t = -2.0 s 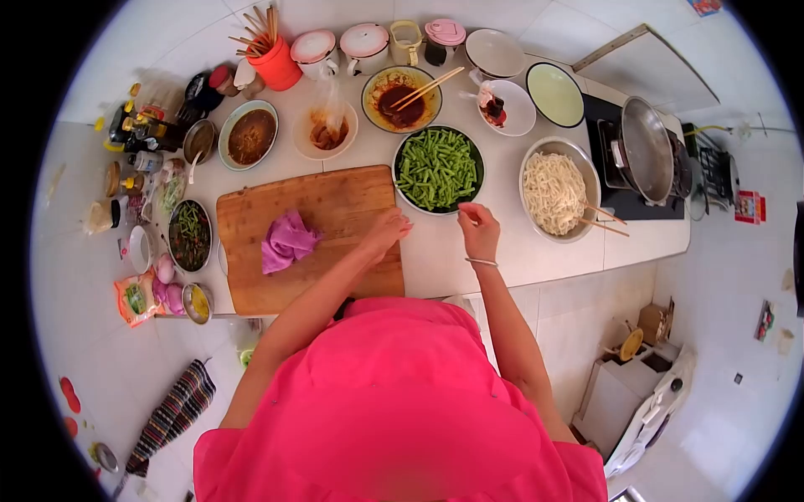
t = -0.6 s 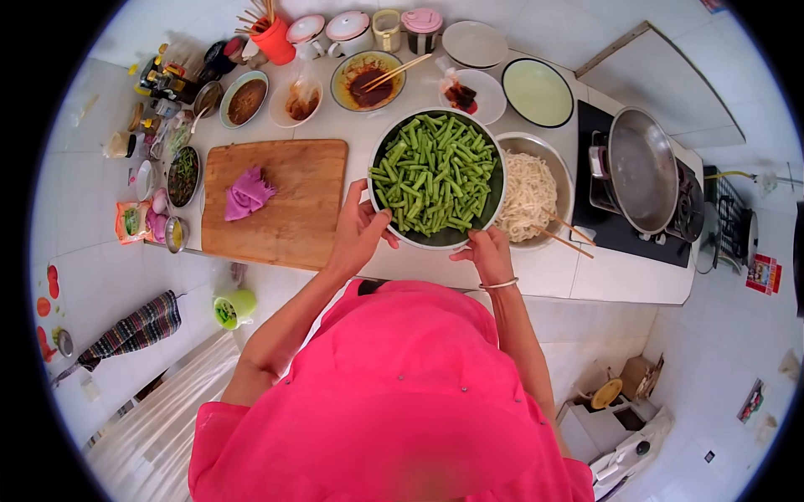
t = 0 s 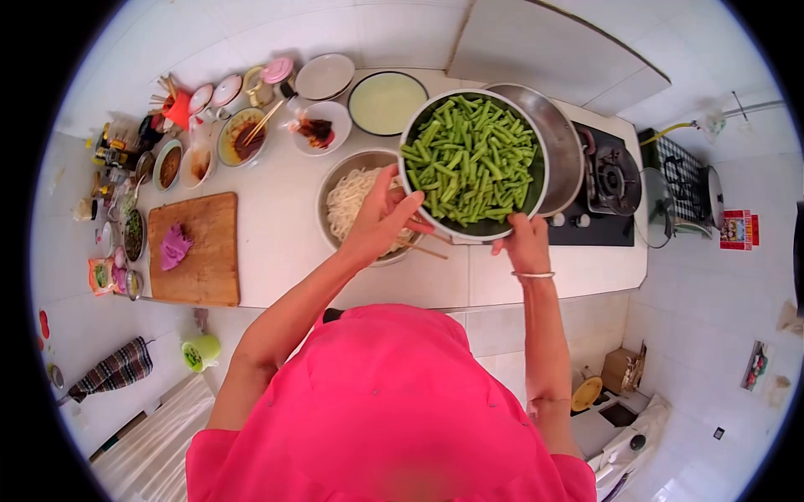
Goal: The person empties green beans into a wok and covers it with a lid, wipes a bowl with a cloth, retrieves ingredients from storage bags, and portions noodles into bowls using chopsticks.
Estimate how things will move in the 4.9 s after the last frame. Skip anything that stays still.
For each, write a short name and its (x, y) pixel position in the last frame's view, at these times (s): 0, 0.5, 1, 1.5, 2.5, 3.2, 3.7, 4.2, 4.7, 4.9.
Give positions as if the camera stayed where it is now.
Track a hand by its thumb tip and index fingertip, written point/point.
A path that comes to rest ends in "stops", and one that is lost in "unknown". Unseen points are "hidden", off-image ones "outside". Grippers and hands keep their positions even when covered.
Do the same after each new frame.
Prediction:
dark metal basin: (474, 163) (584, 135) (577, 128) (589, 121) (598, 147) (620, 158) (562, 169) (405, 325) (332, 385) (317, 377)
cut green beans: (471, 159) (544, 145) (513, 154) stops
glass wok lid: (656, 208) (656, 208) (656, 208) (656, 208) (656, 208) (662, 218) (663, 189) (550, 155) (528, 153) (525, 150)
left hand: (419, 195)/(414, 169) (424, 201)/(421, 177) (395, 199)/(393, 177) (379, 195)/(377, 175) (578, 179)/(566, 168) (604, 186)/(592, 177) (546, 226)/(532, 209) (414, 370)/(409, 355) (351, 412)/(350, 400) (333, 403)/(338, 391)
right hand: (514, 213)/(497, 219) (602, 164)/(607, 165) (603, 161)/(610, 158) (613, 157)/(621, 154) (661, 185)/(652, 184) (673, 231)/(675, 220) (690, 216)/(688, 195) (590, 158)/(578, 137) (564, 159)/(555, 138) (559, 155)/(552, 135)

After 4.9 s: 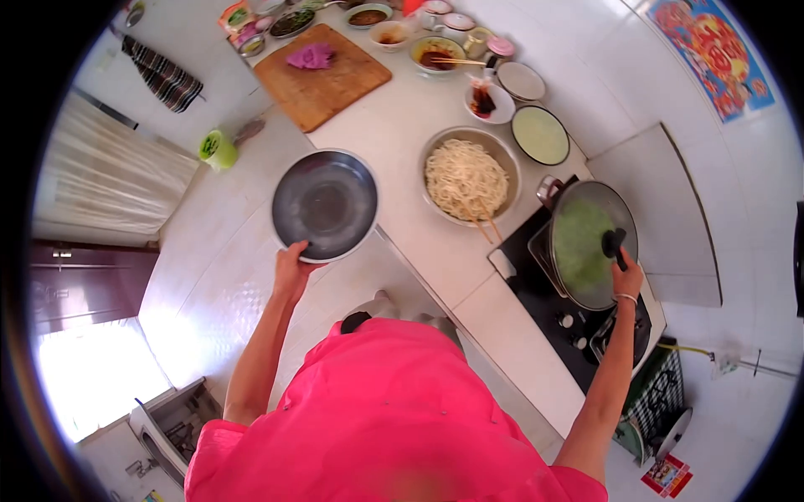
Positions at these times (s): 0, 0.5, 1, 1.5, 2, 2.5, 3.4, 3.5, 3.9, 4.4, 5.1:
dark metal basin: (325, 206) (330, 167) (282, 138) (246, 112) (250, 92) (304, 66) (316, 67) (318, 66) hidden hidden hidden
purple cloth: (310, 55) (310, 55) (310, 55) (304, 56) (309, 105) (391, 103) (333, 225) (322, 244) (236, 315) (187, 354) (194, 453)
left hand: (302, 242)/(313, 242) (311, 191)/(320, 195) (267, 162)/(276, 165) (230, 135)/(237, 135) (231, 111)/(238, 112) (284, 78)/(290, 81) (299, 77)/(307, 86) (305, 78)/(312, 86) (329, 138)/(330, 146) (270, 335)/(270, 335) (259, 492)/(259, 489)
right hand: (616, 264)/(622, 247) (535, 262)/(538, 251) (379, 88)/(376, 74) (301, 54)/(299, 40) (299, 93)/(297, 85) (378, 94)/(381, 85) (331, 223)/(337, 217) (312, 249)/(319, 246) (216, 323)/(222, 327) (170, 372)/(177, 376) (181, 465)/(183, 465)

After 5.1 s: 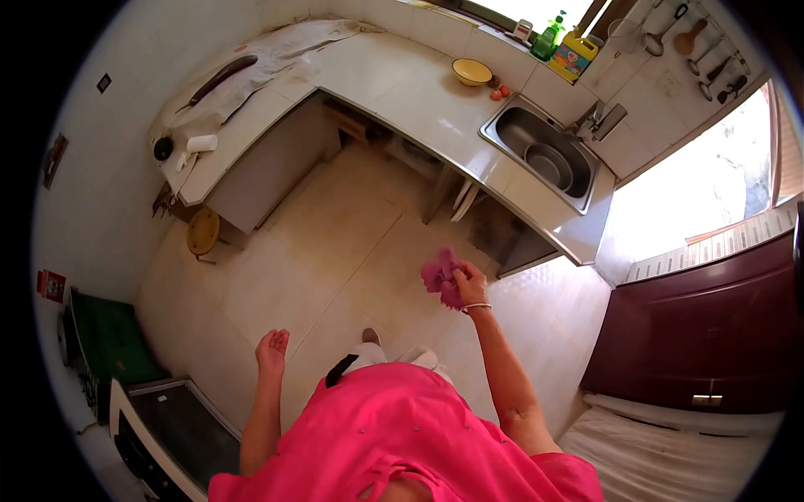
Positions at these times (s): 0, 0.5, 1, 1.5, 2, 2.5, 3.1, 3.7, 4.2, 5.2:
purple cloth: (443, 277) (465, 144) (485, 147) (484, 146) (459, 57) (294, 124) (176, 376) (220, 493) outside outside
yellow enamel bowl: (472, 72) (472, 72) (471, 71) (476, 69) (455, 66) (309, 155) (208, 397) outside outside outside
left hand: (271, 331)/(275, 331) (398, 104)/(402, 107) (465, 71)/(461, 77) (469, 65)/(458, 67) (447, 54)/(440, 57) (278, 155)/(282, 161) (227, 396)/(185, 416) outside outside outside
right hand: (456, 270)/(457, 262) (470, 155)/(468, 145) (491, 155)/(488, 145) (490, 154)/(487, 145) (459, 62)/(461, 55) (306, 139)/(296, 142) (179, 365)/(172, 375) (192, 499)/outside outside outside

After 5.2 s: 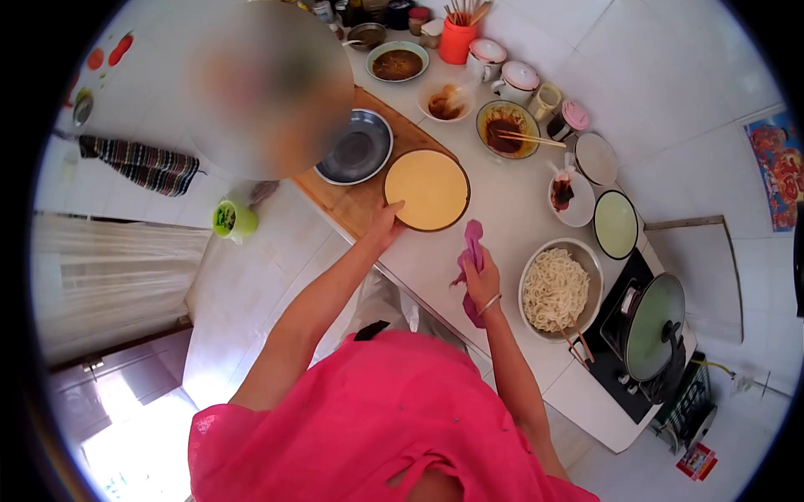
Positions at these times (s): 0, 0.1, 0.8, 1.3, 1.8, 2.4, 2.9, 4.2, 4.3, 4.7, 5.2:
purple cloth: (472, 267) (474, 257) (433, 247) (423, 244) (422, 244) (422, 244) (421, 245) (419, 242) (419, 243) (424, 234) (429, 237)
yellow enamel bowl: (426, 190) (430, 181) (430, 166) stops
left hand: (404, 202)/(403, 192) (408, 191)/(406, 183) (370, 167)/(383, 178) (338, 169)/(351, 173) (332, 168)/(343, 174) (323, 170)/(331, 174) (325, 174)/(333, 178) (341, 180)/(346, 183) (343, 180)/(347, 184) (356, 183)/(361, 186) (364, 185)/(369, 189)
right hand: (468, 257)/(470, 246) (468, 245)/(478, 232) (438, 227)/(449, 212) (431, 227)/(437, 214) (431, 225)/(434, 219) (426, 235)/(429, 222) (419, 235)/(426, 228) (420, 231)/(428, 225) (419, 230)/(427, 224) (430, 227)/(438, 229) (466, 250)/(465, 246)

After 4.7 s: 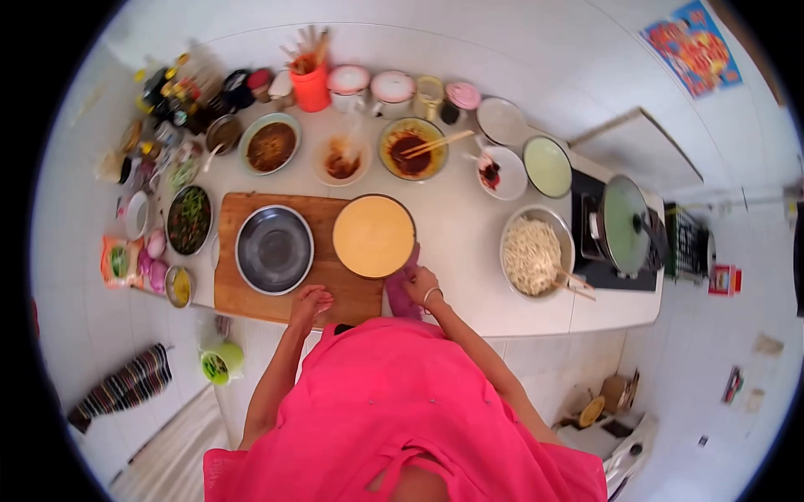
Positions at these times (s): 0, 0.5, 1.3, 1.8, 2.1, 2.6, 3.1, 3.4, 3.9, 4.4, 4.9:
left hand: (319, 290)/(324, 288) (328, 288)/(333, 287) (329, 308)/(334, 306) (338, 398)/(341, 397) (355, 450)/(359, 448) (313, 483)/(310, 480) (200, 481)/(191, 479) (153, 472)/(144, 466) outside outside (188, 488)/(192, 489)
right hand: (403, 281)/(410, 277) (445, 280)/(442, 276) (523, 293)/(522, 291) (511, 285)/(505, 284) (464, 313)/(462, 307) (287, 394)/(291, 394) (215, 401)/(218, 401) (163, 435)/(165, 434) (165, 464)/(167, 463) (143, 436)/(145, 436) (105, 421)/(107, 421)

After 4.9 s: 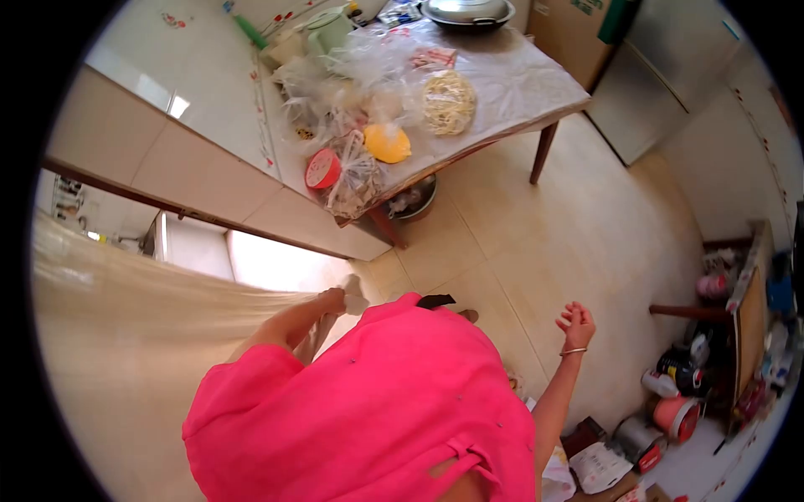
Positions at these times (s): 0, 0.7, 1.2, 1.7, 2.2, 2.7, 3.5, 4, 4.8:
cream door curtain: (132, 351) (136, 244) stops
small red bowl: (323, 168) (323, 168) (323, 168) (323, 168) (320, 169) (359, 152) (446, 118) (452, 122) (441, 134)
clear bag of grey noodles: (356, 183) (356, 183) (356, 183) (356, 183) (356, 183) (356, 183) (351, 175) (341, 181) (355, 219)
left hand: (342, 309)/(339, 302) (401, 261)/(394, 260) (413, 228)/(409, 228) (350, 198)/(355, 200) (320, 177)/(324, 180) (351, 165)/(346, 161) (351, 161)/(340, 167) (313, 172)/(315, 170) (317, 217)/(322, 208)

